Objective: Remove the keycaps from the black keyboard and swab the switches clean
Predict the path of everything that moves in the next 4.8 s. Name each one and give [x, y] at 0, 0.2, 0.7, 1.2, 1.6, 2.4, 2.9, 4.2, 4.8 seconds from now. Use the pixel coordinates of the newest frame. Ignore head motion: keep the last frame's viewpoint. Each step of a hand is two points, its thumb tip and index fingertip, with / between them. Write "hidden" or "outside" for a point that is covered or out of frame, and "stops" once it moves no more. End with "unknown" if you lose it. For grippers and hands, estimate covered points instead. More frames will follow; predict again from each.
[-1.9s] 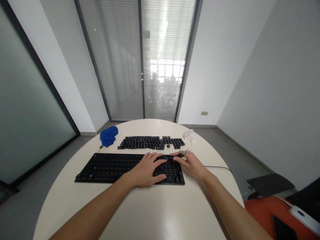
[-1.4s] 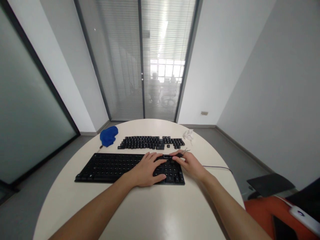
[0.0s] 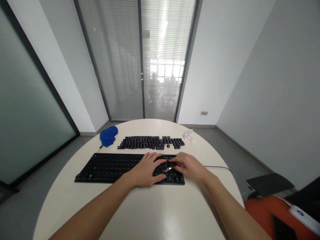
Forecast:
wire keycap puller with black handle: [174, 165] [178, 154] [187, 147] [188, 146] [187, 147] [187, 146] [185, 146] [183, 155] [181, 158]
small black keycap: [169, 162] [173, 154] [185, 149] [183, 148] [183, 148] [183, 147] stops
left hand: [165, 178]/[168, 161] [165, 177]/[168, 162] [165, 178]/[168, 162] [165, 177]/[167, 162] [165, 178]/[167, 162] [165, 177]/[167, 162] [165, 178]/[167, 162] [164, 185]/[167, 162] [164, 185]/[167, 161]
right hand: [173, 166]/[168, 162] [175, 156]/[175, 160] [187, 149]/[186, 150] [186, 148]/[187, 146] [186, 149]/[185, 148] [185, 148]/[185, 147] [184, 148]/[183, 147] [175, 153]/[176, 158] [172, 157]/[176, 162]

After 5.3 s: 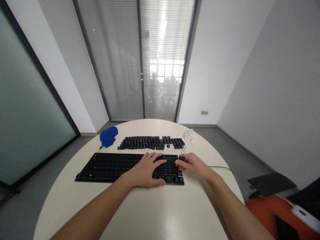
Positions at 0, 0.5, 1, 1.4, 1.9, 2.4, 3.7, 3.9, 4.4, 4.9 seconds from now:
left hand: [164, 185]/[167, 161] [165, 185]/[167, 161] [165, 185]/[167, 161] [164, 185]/[166, 161] [184, 183]/[174, 157] [184, 184]/[174, 160] [184, 184]/[174, 159] [184, 183]/[174, 159] [185, 184]/[174, 160] [184, 184]/[176, 161]

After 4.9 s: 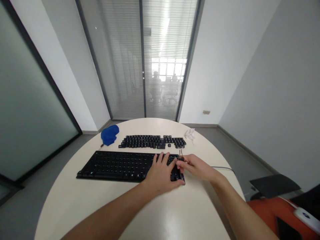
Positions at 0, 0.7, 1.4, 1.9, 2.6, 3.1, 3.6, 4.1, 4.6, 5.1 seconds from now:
wire keycap puller with black handle: [181, 159] [182, 159] [189, 170] [186, 160] [182, 157] [183, 155] [183, 154] [189, 152] [178, 158] [187, 150]
long black keycap: hidden hidden [181, 174] [176, 168] [170, 160] [169, 158] [170, 161] [172, 167] [167, 154] [177, 148]
left hand: [185, 184]/[177, 160] [185, 184]/[177, 160] [184, 185]/[177, 159] [183, 184]/[179, 160] [172, 163]/[171, 163] [171, 164]/[168, 153] [170, 164]/[169, 157] [173, 167]/[174, 166] [165, 153]/[163, 157] [166, 153]/[167, 158]
right hand: [176, 162]/[181, 171] [177, 162]/[178, 169] [181, 180]/[179, 177] [180, 167]/[181, 171] [174, 158]/[169, 156] [175, 156]/[171, 153] [175, 154]/[172, 152] [181, 149]/[178, 154] [171, 158]/[169, 153] [178, 152]/[180, 145]

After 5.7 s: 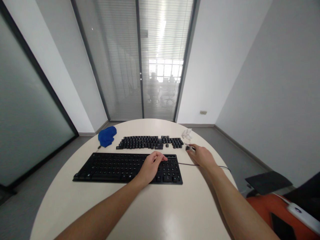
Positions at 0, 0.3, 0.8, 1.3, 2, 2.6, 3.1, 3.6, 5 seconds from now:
wire keycap puller with black handle: [192, 148] [190, 148] [190, 148] [192, 147] [193, 147] [191, 150] [181, 163] [180, 164] [173, 159]
long black keycap: [179, 178] [179, 178] [179, 178] [179, 178] [179, 178] [179, 178] [179, 178] [179, 178] [162, 158]
left hand: [163, 154]/[165, 159] [164, 154]/[166, 159] [165, 156]/[168, 161] [165, 156]/[168, 162] [168, 162]/[170, 163] [167, 185]/[169, 163] [166, 184]/[170, 163] [166, 184]/[169, 163] [161, 163]/[162, 163]
right hand: [188, 150]/[190, 146] [187, 150]/[189, 146] [186, 149]/[188, 149] [188, 147]/[191, 149] [184, 148]/[188, 149] [183, 147]/[180, 152] [170, 165]/[176, 167] [170, 169]/[175, 174] [166, 157]/[161, 156]

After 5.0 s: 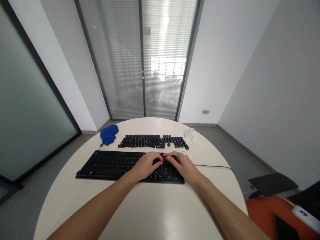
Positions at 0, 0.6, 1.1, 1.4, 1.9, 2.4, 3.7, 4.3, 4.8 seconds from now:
left hand: [162, 162]/[164, 162] [162, 165]/[164, 160] [163, 165]/[165, 161] [163, 165]/[164, 161] [163, 165]/[164, 161] [163, 165]/[163, 165] [164, 163]/[166, 161] [161, 159]/[163, 159] [160, 155]/[160, 155]
right hand: [167, 156]/[162, 155] [168, 157]/[162, 155] [168, 157]/[163, 158] [168, 157]/[164, 159] [168, 155]/[166, 161] [167, 155]/[166, 160] [167, 156]/[165, 159] [168, 156]/[165, 160] [167, 158]/[164, 157]

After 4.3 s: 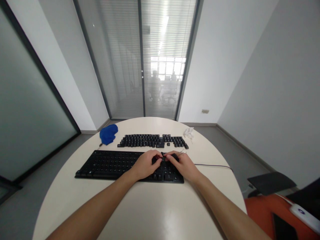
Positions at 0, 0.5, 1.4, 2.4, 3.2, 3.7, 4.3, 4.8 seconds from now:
wire keycap puller with black handle: [174, 156] [174, 157] [188, 148] [187, 148] [175, 156] [176, 159] [178, 163] [183, 167]
long black keycap: [162, 155] [162, 155] [184, 148] [185, 147] stops
left hand: [161, 159]/[163, 159] [160, 155]/[160, 155] [163, 160]/[163, 160] [163, 161]/[164, 161] [165, 188]/[170, 164] stops
right hand: [167, 155]/[164, 159] [167, 158]/[163, 156] [185, 149]/[184, 146] [186, 149]/[184, 147] [172, 158]/[170, 155] [171, 160]/[173, 163] [174, 162]/[175, 166] [175, 167]/[178, 174]

